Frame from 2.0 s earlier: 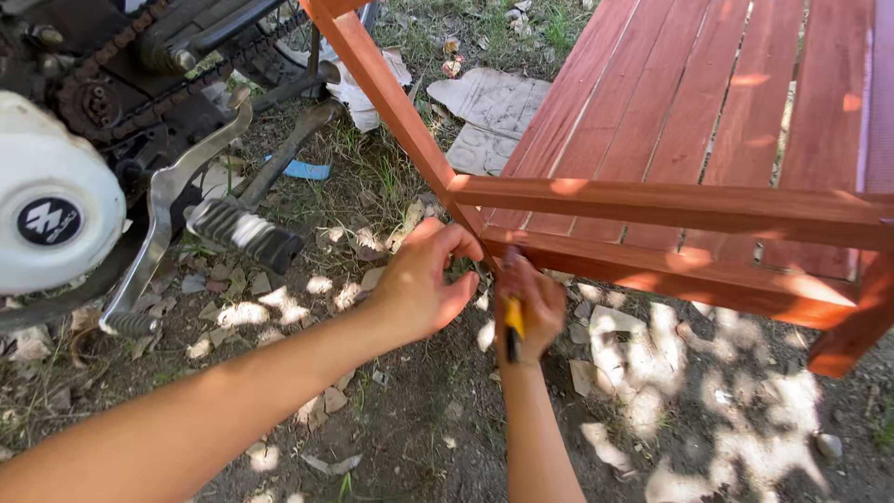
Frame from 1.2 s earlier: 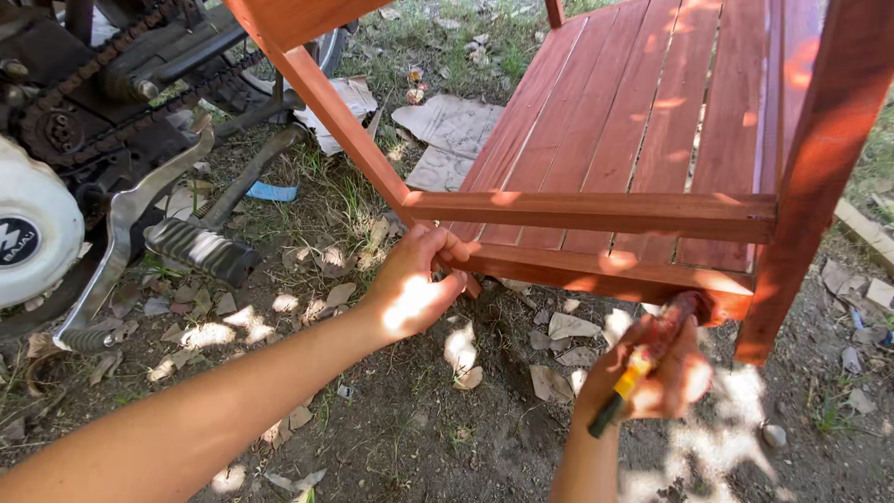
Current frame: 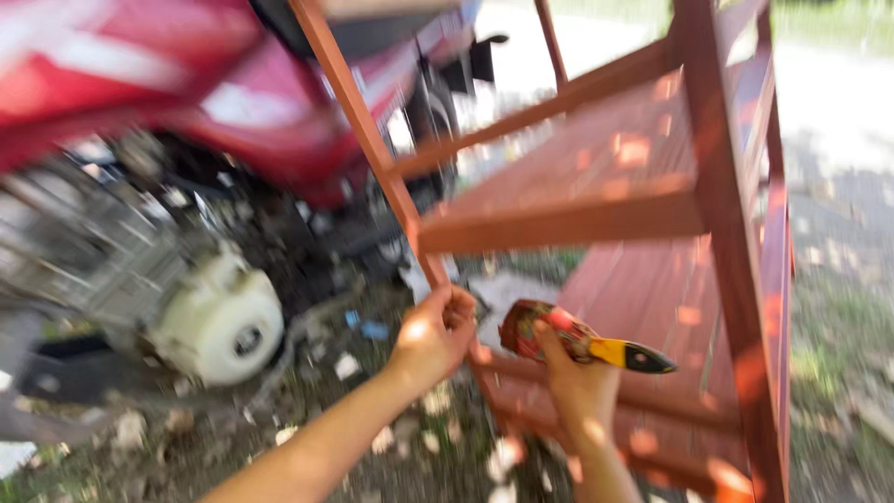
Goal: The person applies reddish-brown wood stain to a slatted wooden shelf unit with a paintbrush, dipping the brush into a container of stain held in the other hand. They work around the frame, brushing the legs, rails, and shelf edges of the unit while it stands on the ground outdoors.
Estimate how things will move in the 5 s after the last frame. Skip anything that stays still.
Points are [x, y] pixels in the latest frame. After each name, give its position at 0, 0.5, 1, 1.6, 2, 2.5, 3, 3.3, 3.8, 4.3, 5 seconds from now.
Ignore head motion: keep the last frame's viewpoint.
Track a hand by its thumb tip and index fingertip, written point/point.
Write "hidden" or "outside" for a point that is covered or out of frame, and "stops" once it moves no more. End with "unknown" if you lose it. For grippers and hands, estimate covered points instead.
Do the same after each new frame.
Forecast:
paintbrush with yellow and black handle: [580, 342] outside outside outside outside [605, 303] [504, 455] [493, 469] [510, 472] outside outside
red-orange plastic stain cup: hidden outside outside outside outside [443, 344] [480, 458] [493, 470] [486, 458] [487, 495] [493, 483]
left hand: [475, 323]/[470, 310] outside unknown
right hand: [539, 321]/[545, 314] outside outside outside outside [610, 288]/[600, 284] [493, 460]/[505, 436] [476, 474]/[490, 449] [493, 469]/[503, 444] outside outside/[623, 497]

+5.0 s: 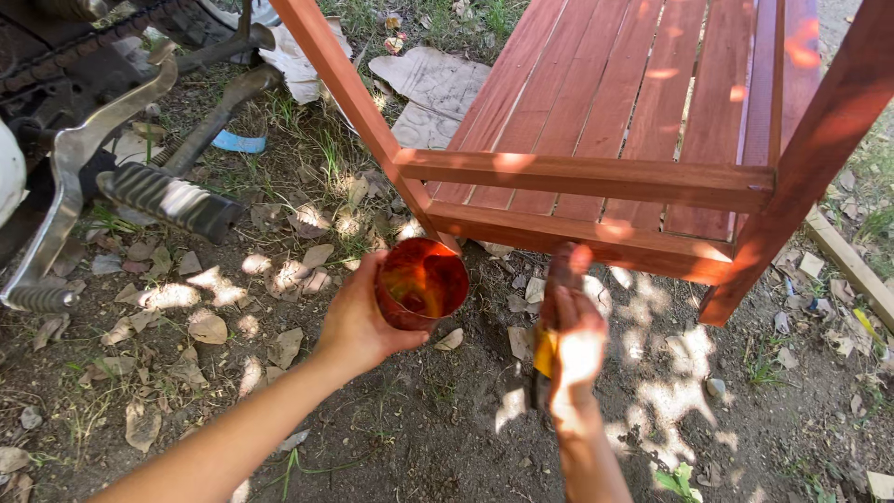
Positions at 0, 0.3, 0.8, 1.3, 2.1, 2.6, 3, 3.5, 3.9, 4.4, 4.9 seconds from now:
paintbrush with yellow and black handle: [555, 321] [498, 302] [687, 363] [544, 328] [633, 336] [535, 297] [456, 273] [444, 268] [464, 267] [557, 309] [531, 301]
red-orange plastic stain cup: [420, 285] [404, 262] [432, 254] [437, 255] [440, 259] [390, 243] [386, 253] [366, 254] [363, 250] [398, 251] [409, 249]
left hand: [426, 340]/[390, 256] [419, 316]/[379, 236] [448, 309]/[409, 231] [454, 309]/[416, 235] [454, 311]/[419, 234] [412, 296]/[369, 221] [394, 301]/[355, 229] [378, 304]/[336, 234] [378, 301]/[339, 230] [406, 300]/[369, 231] [419, 299]/[381, 229]
right hand: [540, 300]/[558, 276] [489, 289]/[494, 254] [665, 342]/[708, 328] [537, 302]/[552, 274] [635, 312]/[668, 303] [527, 286]/[557, 268] [447, 251]/[466, 227] [434, 250]/[438, 220] [444, 248]/[459, 221] [545, 294]/[559, 271] [521, 283]/[521, 256]

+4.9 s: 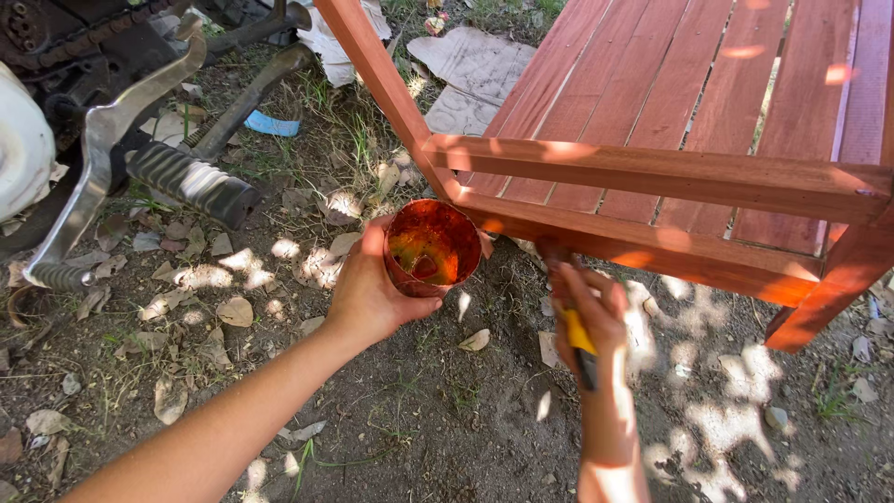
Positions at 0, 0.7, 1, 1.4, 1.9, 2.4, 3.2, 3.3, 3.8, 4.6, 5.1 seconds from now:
paintbrush with yellow and black handle: [570, 314] [548, 299] [554, 283] [429, 261] [538, 299] [804, 373] [814, 374] [746, 354] [766, 366] [734, 323] [771, 318]
red-orange plastic stain cup: [432, 247] [371, 240] [393, 235] [404, 249] [441, 251] [466, 247] [470, 269] [470, 266] [472, 270] [511, 252] [479, 250]
left hand: [439, 305]/[401, 222] [381, 291]/[334, 211] [391, 269]/[351, 189] [394, 258]/[381, 197] [432, 293]/[409, 207] [472, 304]/[436, 221] [465, 323]/[441, 230] [466, 321]/[441, 228] [472, 322]/[446, 229] [505, 312]/[481, 210] [475, 304]/[451, 215]
right hand: [559, 292]/[561, 261] [524, 264]/[559, 245] [509, 270]/[532, 226] [397, 263]/[419, 222] [529, 286]/[549, 263] [788, 343]/[841, 326] [795, 349]/[836, 333] [729, 321]/[765, 315] [746, 381]/[723, 318] [725, 323]/[725, 304] [748, 313]/[723, 282]

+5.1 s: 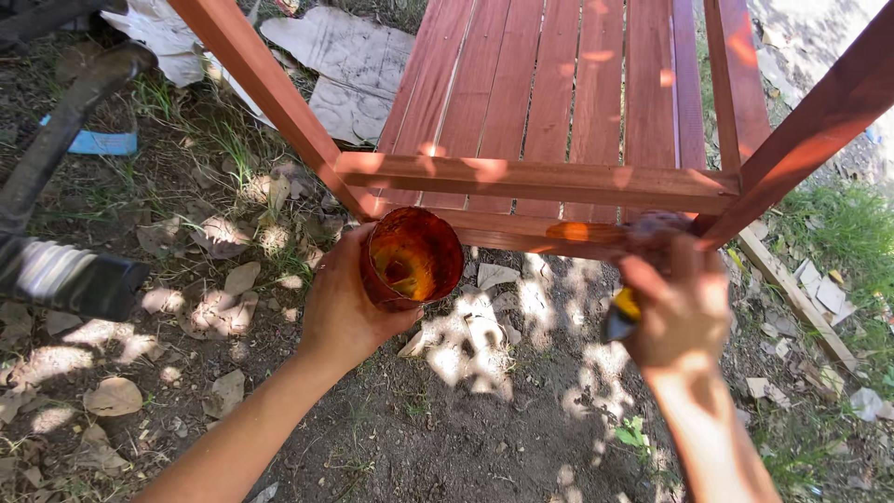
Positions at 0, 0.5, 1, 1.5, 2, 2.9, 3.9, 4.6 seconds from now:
paintbrush with yellow and black handle: [640, 279] [449, 280] [569, 285] [592, 276] [427, 257] [442, 250] [419, 222] [396, 211]
red-orange plastic stain cup: [411, 260] [364, 246] [330, 246] [303, 248] [289, 250] [297, 241] [292, 238] [288, 234]
left hand: [416, 310]/[378, 232] [387, 296]/[325, 221] [359, 297]/[291, 228] [330, 295]/[255, 232] [322, 298]/[259, 230] [323, 290]/[247, 223] [320, 288]/[244, 219] [316, 287]/[236, 218]
right hand: [624, 277]/[608, 258] [447, 282]/[434, 262] [560, 284]/[542, 261] [581, 289]/[563, 257] [424, 279]/[405, 253] [433, 264]/[410, 244] [415, 201]/[426, 189] [381, 193]/[394, 187]

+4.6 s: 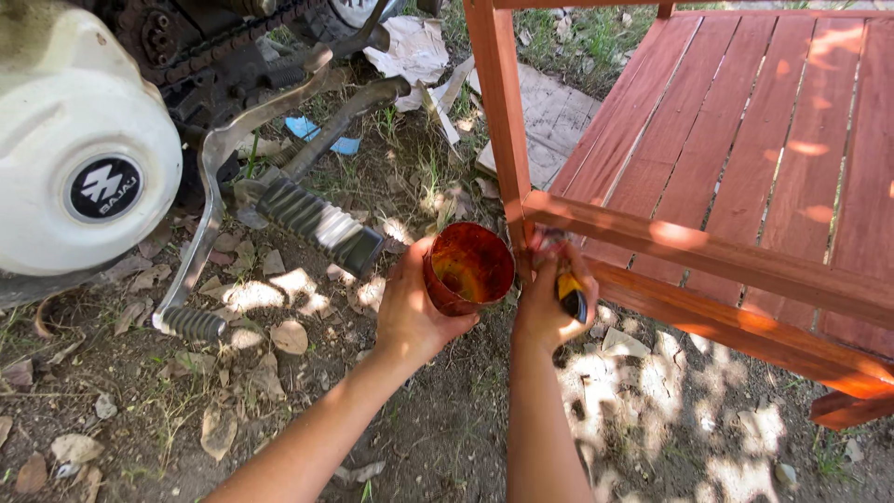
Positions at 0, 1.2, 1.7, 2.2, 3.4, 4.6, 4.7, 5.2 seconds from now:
paintbrush with yellow and black handle: [562, 274] [633, 203] [605, 179] [869, 255] [637, 199] outside outside outside
red-orange plastic stain cup: [468, 268] [469, 245] [473, 241] [468, 250] [498, 246] [618, 301] [610, 301] [557, 288]
left hand: [474, 320]/[434, 244] [475, 299]/[432, 221] [480, 293]/[432, 219] [476, 302]/[432, 224] [506, 302]/[468, 221] [611, 366]/[592, 263] [605, 359]/[586, 257] [556, 352]/[527, 244]
right hand: [553, 254]/[566, 252] [615, 189]/[624, 173] [582, 171]/[587, 152] [854, 228]/[858, 210] [614, 211]/[618, 191] outside outside outside

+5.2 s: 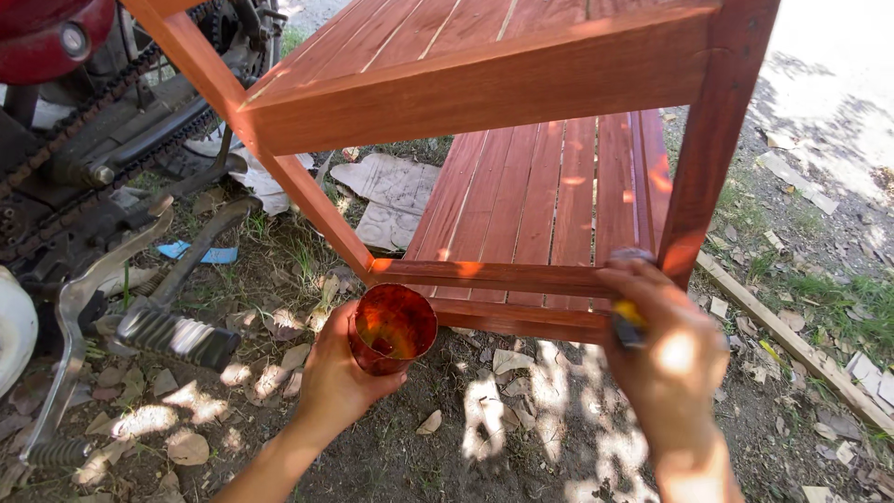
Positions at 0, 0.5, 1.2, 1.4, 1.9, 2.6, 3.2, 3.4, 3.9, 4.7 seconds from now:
paintbrush with yellow and black handle: [629, 299] [479, 271] [431, 372] [421, 376] [513, 369] [660, 418] [593, 393] [630, 397] [640, 407] [511, 374]
red-orange plastic stain cup: [393, 328] [393, 339] [408, 377] [416, 376] [387, 345] [474, 349] [434, 357] [441, 361] [458, 358] [428, 328]
left hand: [405, 379]/[361, 301] [402, 385]/[363, 313] [413, 397]/[382, 336] [407, 396]/[391, 340] [413, 390]/[371, 321] [493, 402]/[459, 326] [451, 409]/[424, 340] [458, 412]/[432, 339] [473, 412]/[446, 334] [451, 377]/[400, 313]
right hand: [609, 305]/[600, 265] [463, 277]/[466, 252] [413, 378]/[419, 348] [408, 388]/[414, 360] [504, 369]/[505, 335] [636, 392]/[687, 374] [586, 364]/[628, 353] [615, 367]/[657, 362] [621, 361]/[658, 353] [496, 350]/[503, 331]

